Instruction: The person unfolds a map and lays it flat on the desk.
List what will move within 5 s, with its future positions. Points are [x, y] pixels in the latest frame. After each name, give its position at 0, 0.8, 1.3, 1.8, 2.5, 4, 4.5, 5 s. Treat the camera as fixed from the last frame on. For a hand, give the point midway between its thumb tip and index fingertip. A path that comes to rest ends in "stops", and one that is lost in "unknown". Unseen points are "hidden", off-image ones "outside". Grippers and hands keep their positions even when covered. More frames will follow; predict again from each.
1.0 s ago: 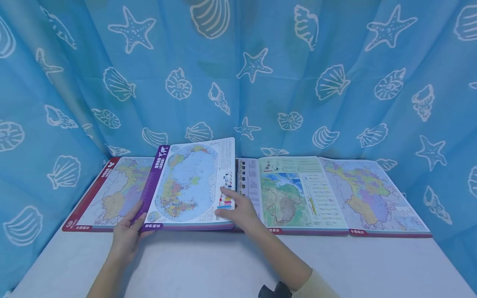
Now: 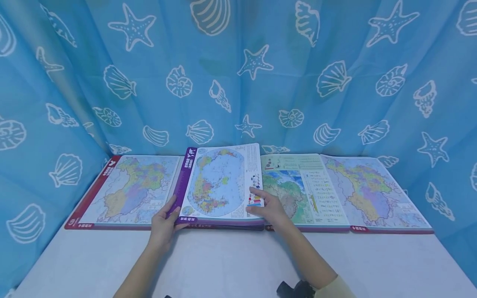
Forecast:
purple-edged folding world map: [221, 185] [222, 186] [225, 181] [229, 178] [240, 175] [264, 171] [273, 168] [282, 168]
right hand: [251, 195] [252, 194] [257, 190] [266, 185] [284, 178] [337, 163] [363, 158] [381, 163]

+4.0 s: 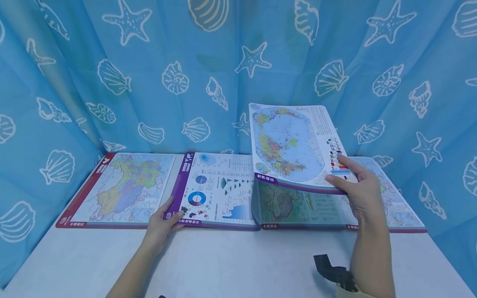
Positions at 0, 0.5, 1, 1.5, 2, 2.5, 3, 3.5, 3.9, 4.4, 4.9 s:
purple-edged folding world map: [261, 170] [270, 167] [279, 167] [285, 169] [291, 173] [296, 181] [296, 186] stops
right hand: [334, 162] [359, 158] [377, 162] [387, 168] [401, 174] [420, 185] [417, 192] [409, 199] [406, 203] stops

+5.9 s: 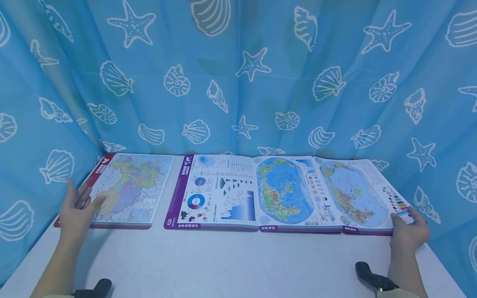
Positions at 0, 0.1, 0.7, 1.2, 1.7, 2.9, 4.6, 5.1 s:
left hand: [98, 185] [93, 186] [84, 199] [91, 206] [92, 208] [92, 204] unknown

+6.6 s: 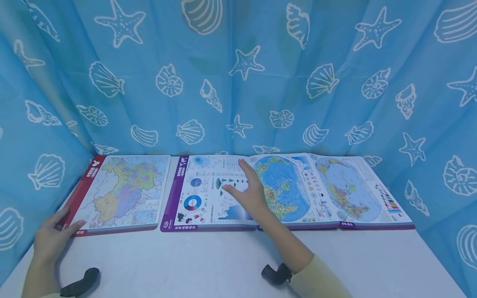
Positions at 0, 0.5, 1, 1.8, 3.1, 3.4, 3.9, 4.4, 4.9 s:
right hand: [235, 171] [206, 177] [180, 188] [163, 200] [156, 200] [154, 200] [156, 203] [153, 196] [155, 194]

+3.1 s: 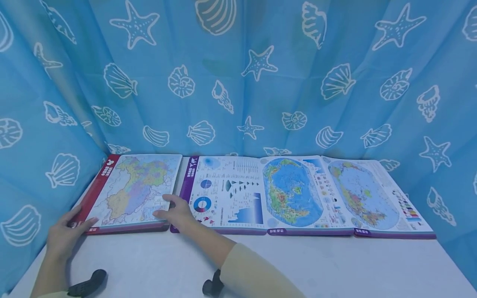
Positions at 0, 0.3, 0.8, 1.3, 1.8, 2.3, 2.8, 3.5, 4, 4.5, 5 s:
red-edged folding China map: [132, 191] [130, 192] [127, 193] [125, 192] [132, 190] [139, 187] [157, 180] [186, 174] [207, 175] [218, 178] [222, 185]
left hand: [96, 207] [92, 208] [90, 206] [91, 207] [95, 208] [98, 204] [115, 196] [143, 189] [165, 190] [178, 194] [183, 197]
right hand: [166, 201] [165, 200] [166, 203] [164, 196] [166, 195] [176, 193] [195, 190] [221, 187] [241, 188] [252, 189] [255, 189]

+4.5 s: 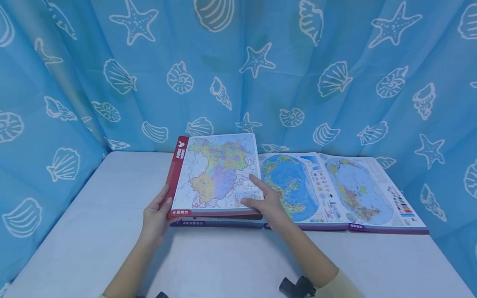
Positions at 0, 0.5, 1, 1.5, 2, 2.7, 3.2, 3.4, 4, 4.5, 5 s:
red-edged folding China map: [215, 174] [220, 180] [223, 181] [224, 183] [224, 183] [228, 179] [233, 174] [236, 173] [246, 170] [259, 168] [269, 167]
left hand: [177, 189] [182, 192] [185, 194] [187, 195] stops
right hand: [249, 185] [252, 185] [258, 184] [260, 186] [260, 189] [265, 184] [271, 177] [273, 175] [293, 167] [316, 164] [340, 165]

